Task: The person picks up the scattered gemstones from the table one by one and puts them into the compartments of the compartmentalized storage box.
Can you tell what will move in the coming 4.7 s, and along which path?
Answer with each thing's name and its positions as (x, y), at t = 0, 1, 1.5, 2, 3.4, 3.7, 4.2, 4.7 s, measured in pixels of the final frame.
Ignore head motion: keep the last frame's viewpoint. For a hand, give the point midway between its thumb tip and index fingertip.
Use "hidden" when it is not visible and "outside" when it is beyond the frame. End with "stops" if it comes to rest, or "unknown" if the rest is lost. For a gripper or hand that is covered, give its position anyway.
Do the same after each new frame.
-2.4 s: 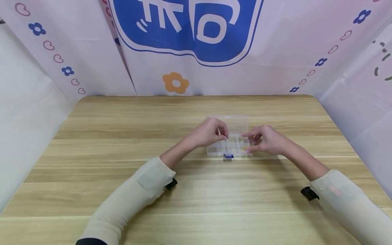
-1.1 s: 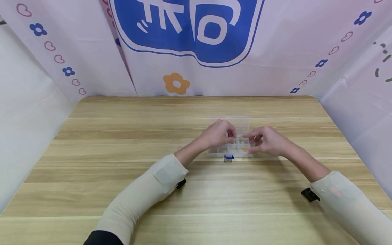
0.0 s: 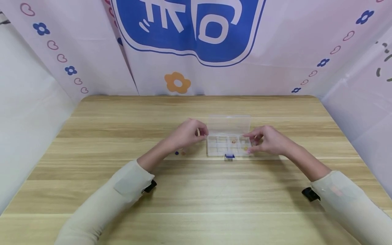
pale translucent gemstone: hidden (175, 149) (174, 149) (177, 145) (195, 139) (200, 138) (203, 138) (209, 138)
left hand: (202, 137) (169, 148) (167, 148) (171, 145) (189, 140) (193, 139) (196, 140) (203, 139)

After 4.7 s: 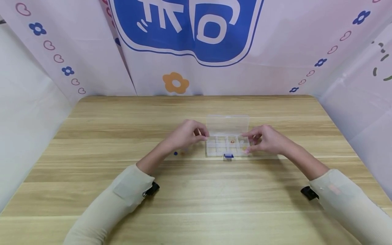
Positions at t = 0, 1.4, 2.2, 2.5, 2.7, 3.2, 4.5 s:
pale translucent gemstone: (208, 138) (233, 143) (235, 149) (235, 149) (235, 149) (235, 149) hidden
left hand: (202, 139) (227, 143) (229, 145) (223, 142) (210, 138) (186, 139) (177, 148)

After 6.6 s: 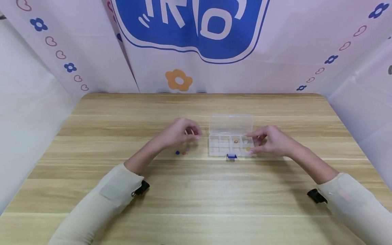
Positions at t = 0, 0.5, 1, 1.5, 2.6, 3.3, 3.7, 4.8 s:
beige gemstone: (201, 137) (206, 137) (211, 136) (218, 136) (224, 136) (226, 136) stops
left hand: (195, 138) (200, 138) (206, 137) (211, 136) (218, 137) stops

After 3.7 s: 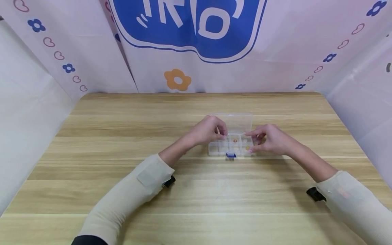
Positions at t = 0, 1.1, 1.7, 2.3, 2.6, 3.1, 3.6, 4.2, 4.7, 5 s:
left hand: (220, 138) (219, 139) (219, 139) (204, 135) (195, 136) (185, 141) (184, 148) stops

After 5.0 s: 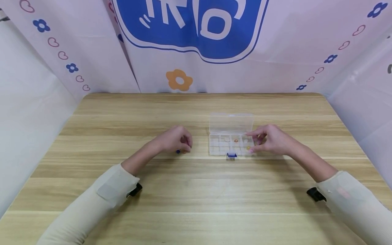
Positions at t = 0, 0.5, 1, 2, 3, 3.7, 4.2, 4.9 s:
pale blue-grey gemstone: (191, 148) (194, 144) (196, 143) (202, 142) (208, 141) (217, 139) (220, 140) (223, 142)
left hand: (185, 150) (188, 145) (191, 143) (196, 143) (202, 142) (210, 140) (214, 141) (217, 143)

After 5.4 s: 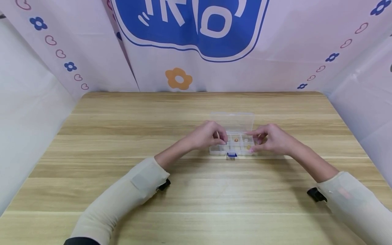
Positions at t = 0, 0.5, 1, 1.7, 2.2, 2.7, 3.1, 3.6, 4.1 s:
left hand: (220, 144) (221, 143) (221, 143) (216, 142) (201, 140) (189, 144) (184, 148) (182, 152) (182, 151)

